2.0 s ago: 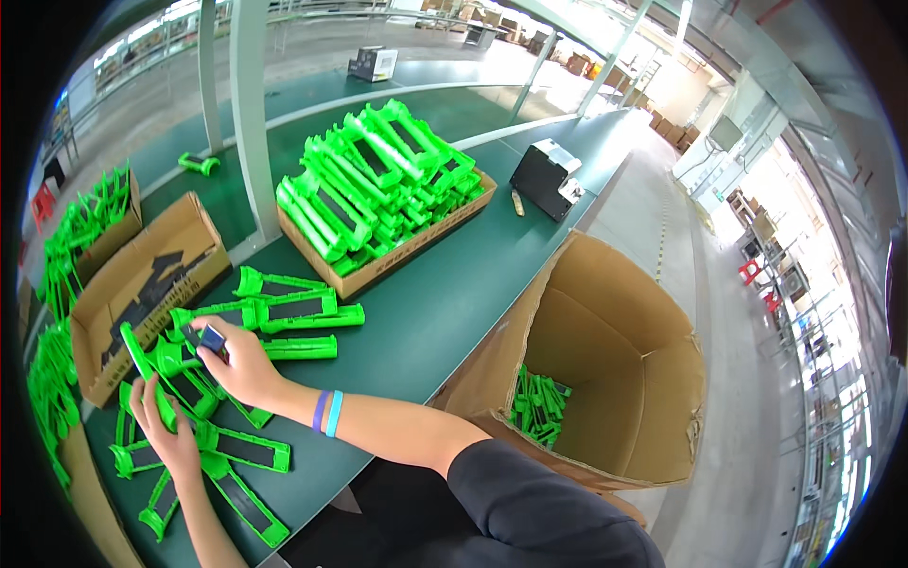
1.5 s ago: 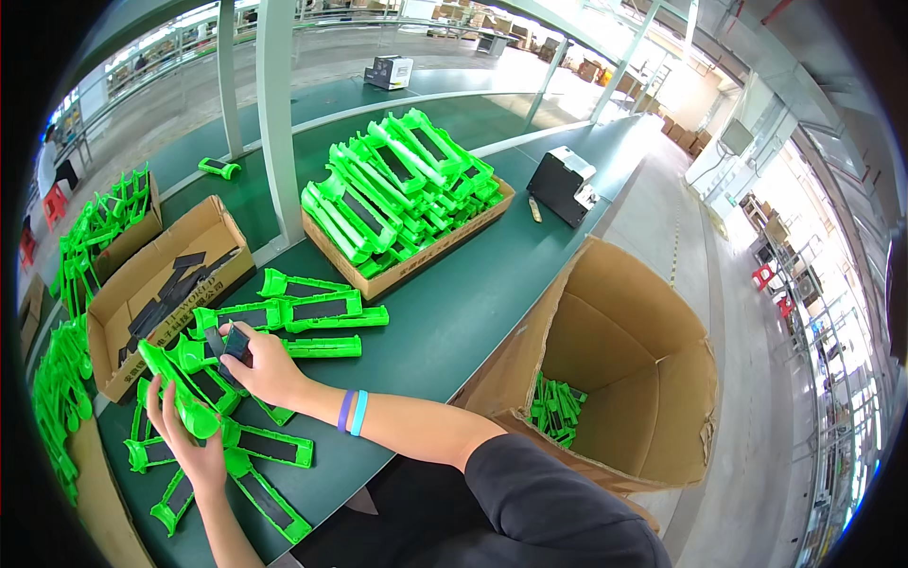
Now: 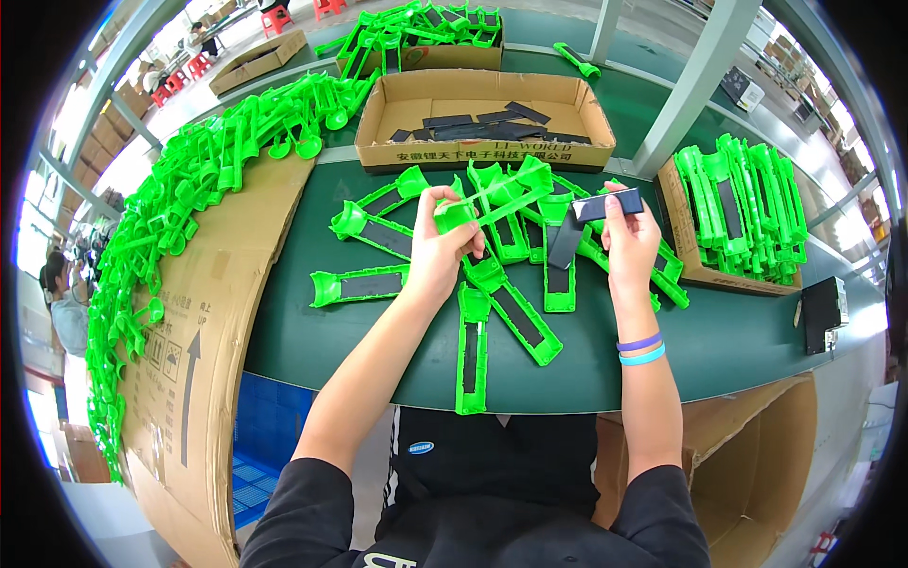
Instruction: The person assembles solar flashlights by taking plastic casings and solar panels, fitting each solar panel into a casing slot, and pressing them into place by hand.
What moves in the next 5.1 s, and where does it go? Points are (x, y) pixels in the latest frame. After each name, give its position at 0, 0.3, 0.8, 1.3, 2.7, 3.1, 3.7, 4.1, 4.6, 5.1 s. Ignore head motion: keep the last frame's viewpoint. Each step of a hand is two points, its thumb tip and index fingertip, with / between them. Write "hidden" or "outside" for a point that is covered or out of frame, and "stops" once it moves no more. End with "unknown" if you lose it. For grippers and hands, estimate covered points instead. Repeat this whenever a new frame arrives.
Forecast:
green plastic flashlight casing: (494, 197) (504, 204) (515, 224) (520, 227) (529, 231) (530, 257) (515, 252) (513, 246) (469, 269) (479, 285)
black rectangular solar panel: (607, 206) (605, 202) (568, 222) (586, 207) (532, 238) (532, 256) (517, 252) (516, 244) (477, 278) (487, 295)
black rectangular solar panel: (566, 239) (540, 293) (540, 293) (540, 293) (540, 293) (540, 293) (540, 293) (540, 293) hidden hidden
left hand: (478, 224)/(458, 196) (472, 207)/(473, 203) (473, 212)/(485, 218) (479, 213)/(490, 221) (501, 244)/(487, 230) (502, 260)/(493, 244) (488, 250)/(481, 237) (487, 238)/(479, 222) (405, 198)/(443, 205) (434, 206)/(469, 215)
right hand: (610, 200)/(604, 190) (614, 209)/(609, 194) (577, 230)/(582, 214) (587, 219)/(585, 196) (569, 224)/(596, 206) (557, 253)/(562, 259) (539, 251)/(553, 265) (543, 244)/(545, 243) (502, 296)/(489, 259) (486, 311)/(487, 304)

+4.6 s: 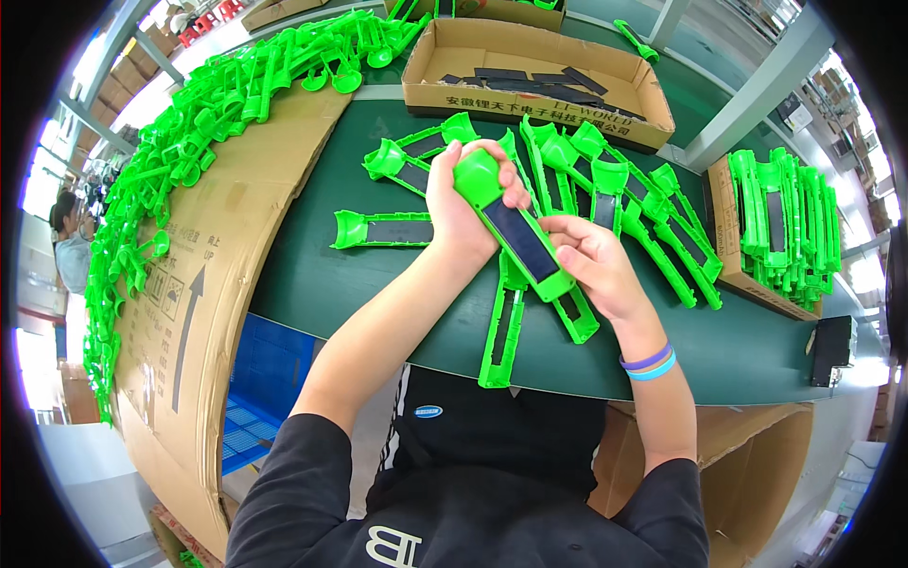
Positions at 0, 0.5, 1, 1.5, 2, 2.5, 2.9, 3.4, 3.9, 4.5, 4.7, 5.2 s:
green plastic flashlight casing: (512, 227) (522, 246) (495, 209) (415, 173) (437, 165) stops
black rectangular solar panel: (519, 239) (528, 258) (505, 219) (479, 192) (451, 164) stops
black rectangular solar panel: hidden hidden hidden (578, 254) (596, 227) (615, 211) (620, 202) (610, 202) (609, 200) (609, 216) (646, 201) (593, 205)
green plastic flashlight casing: hidden hidden hidden hidden hidden (131, 265) (129, 284) (352, 150) (597, 191) (576, 183) (572, 190) (576, 203)
green casing with fitted solar panel: (502, 324) (502, 324) (502, 324) (502, 324) (526, 264) (543, 267) stops
left hand: (454, 142)/(495, 155) (486, 154)/(522, 170) (436, 131)/(476, 133) (458, 207)/(492, 190) (519, 289)/(533, 269) (314, 187)/(317, 181) (161, 274)/(154, 276) (348, 199)/(354, 192) (542, 190)/(551, 184) (525, 173)/(533, 169) (528, 173)/(533, 175) (525, 171)/(540, 182)
right hand: (545, 262)/(534, 220) (524, 275)/(524, 268) (550, 241)/(544, 212) (584, 265)/(595, 242) (582, 229)/(593, 224) (608, 206)/(617, 202) (615, 198)/(626, 195) (606, 200)/(616, 197) (609, 206)/(614, 198) (605, 219)/(615, 213) (645, 201)/(648, 194) (612, 210)/(612, 202)

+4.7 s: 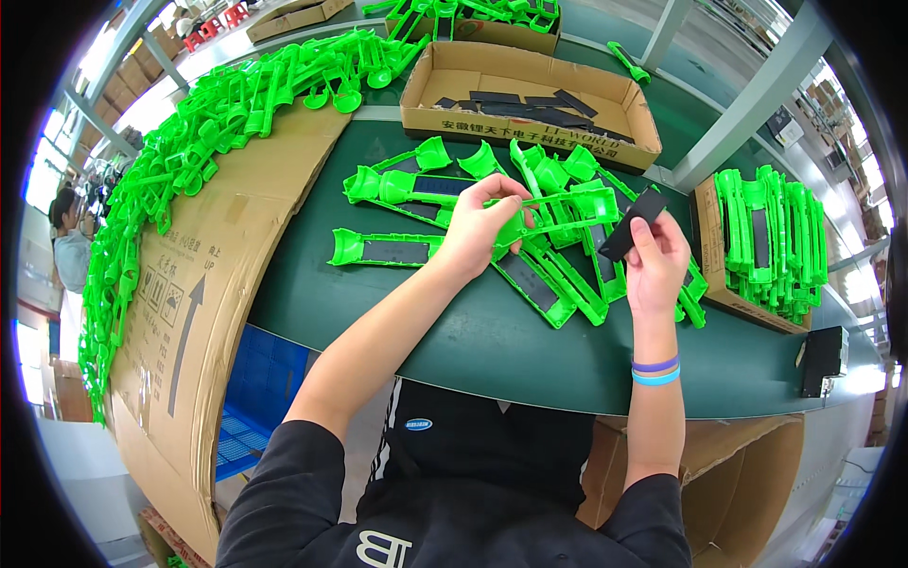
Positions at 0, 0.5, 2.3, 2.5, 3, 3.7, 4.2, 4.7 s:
black rectangular solar panel: (633, 223) (581, 228) (566, 231) (560, 240) (566, 227) (559, 249) (550, 239) (496, 243)
green plastic flashlight casing: (556, 216) (560, 228) (543, 230) (550, 234) (584, 225) (581, 251) (570, 240) (482, 235)
left hand: (520, 197)/(525, 198) (518, 195)/(532, 205) (509, 210)/(527, 216) (506, 216)/(522, 224) (536, 232)/(528, 217) (532, 245)/(526, 228) (521, 229)/(521, 213) (436, 167)/(479, 160)
right hand: (632, 223)/(635, 217) (600, 232)/(600, 225) (586, 233)/(588, 232) (580, 242)/(582, 243) (581, 235)/(602, 228) (577, 263)/(585, 262) (579, 245)/(581, 245) (523, 297)/(523, 230)

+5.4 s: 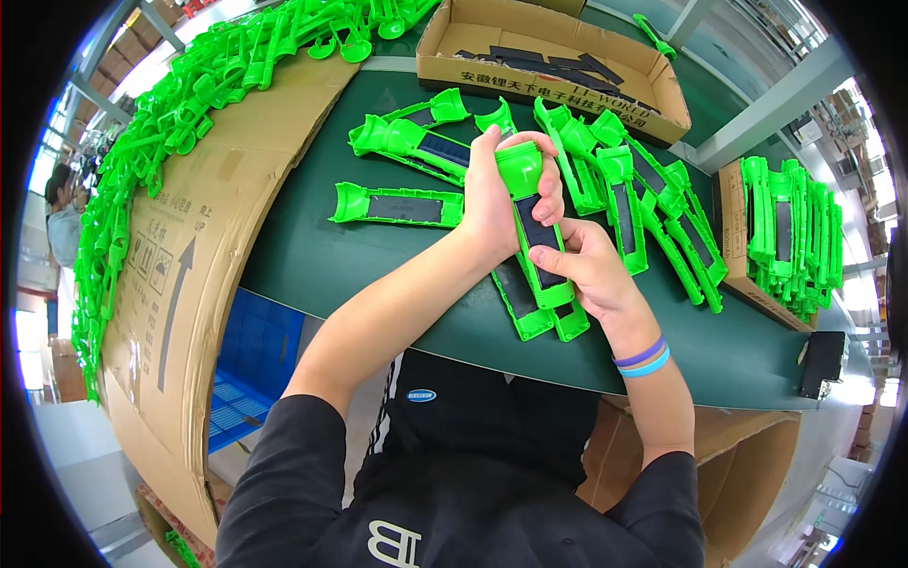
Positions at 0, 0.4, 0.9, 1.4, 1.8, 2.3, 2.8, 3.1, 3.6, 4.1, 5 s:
black rectangular solar panel: (541, 241) (532, 225) (517, 202) (541, 240) (545, 245) (545, 208) (530, 211) (549, 199) hidden hidden hidden
green plastic flashlight casing: (535, 227) (524, 211) (505, 185) (534, 224) (540, 232) (533, 197) (522, 196) (538, 187) (570, 153) (579, 152) (572, 143)
black rectangular solar panel: hidden hidden hidden hidden hidden hidden hidden hidden hidden (478, 60) (559, 194)
left hand: (495, 126)/(548, 150) (473, 116)/(523, 131) (429, 103)/(483, 103) (491, 120)/(554, 148) (507, 129)/(556, 152) (470, 119)/(517, 133) (466, 124)/(510, 135) (471, 111)/(508, 104) (447, 56)/(443, 49) (477, 52)/(468, 40) (553, 177)/(549, 185)
right hand: (533, 253)/(527, 239) (538, 251)/(533, 239) (560, 253)/(538, 219) (543, 255)/(529, 232) (539, 252)/(530, 237) (537, 243)/(564, 197) (539, 232)/(538, 234) (564, 218)/(567, 194) (594, 196)/(609, 170) (595, 195)/(607, 171) (575, 216)/(554, 218)

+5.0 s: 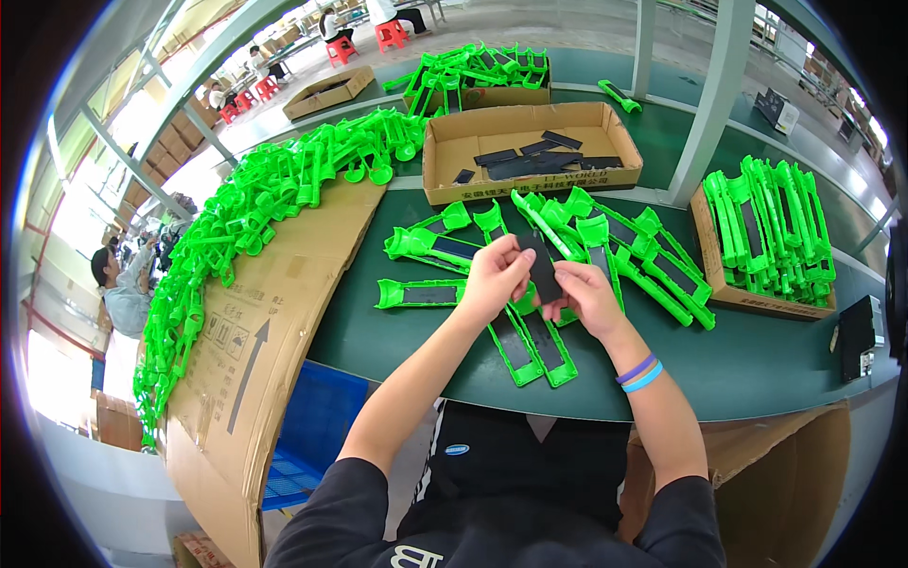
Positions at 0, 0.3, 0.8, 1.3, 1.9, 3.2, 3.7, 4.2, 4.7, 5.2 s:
black rectangular solar panel: (539, 266) (532, 262) (528, 256) stops
left hand: (531, 254)/(531, 260) (518, 252)/(521, 256) (514, 252)/(516, 256) (510, 249)/(508, 256) (518, 252)/(512, 259) (520, 257)/(511, 262) (504, 248)/(509, 247) (510, 258)/(512, 251) (512, 256)/(515, 245) (514, 249)/(502, 259)
right hand: (554, 280)/(540, 285) (572, 289)/(541, 268) (571, 268)/(557, 257) (566, 265)/(565, 261) (567, 271)/(571, 267) (558, 270)/(560, 271) (566, 267)/(560, 263) (568, 270)/(567, 270) stops

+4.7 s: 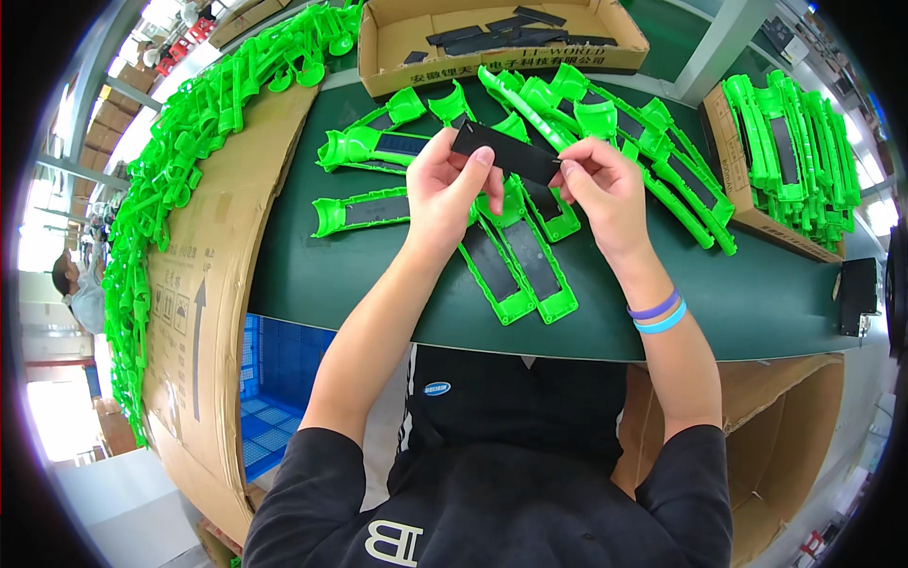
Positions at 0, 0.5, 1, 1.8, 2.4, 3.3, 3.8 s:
black rectangular solar panel: (505, 152) (505, 150) (503, 148) (506, 148) (539, 152) (544, 150) (531, 168)
green plastic flashlight casing: hidden hidden hidden hidden hidden (241, 90) (202, 104)
left hand: (484, 150)/(487, 135) (486, 141)/(471, 154) (482, 139)/(472, 145) (489, 142)/(483, 148) (522, 154)/(511, 155) (242, 145)/(237, 112) (229, 139)/(226, 104)
right hand: (563, 165)/(559, 163) (565, 170)/(559, 167) (563, 166)/(553, 163) (564, 167)/(557, 163) (586, 162)/(589, 170) (573, 158)/(579, 157) (559, 173)/(567, 171)

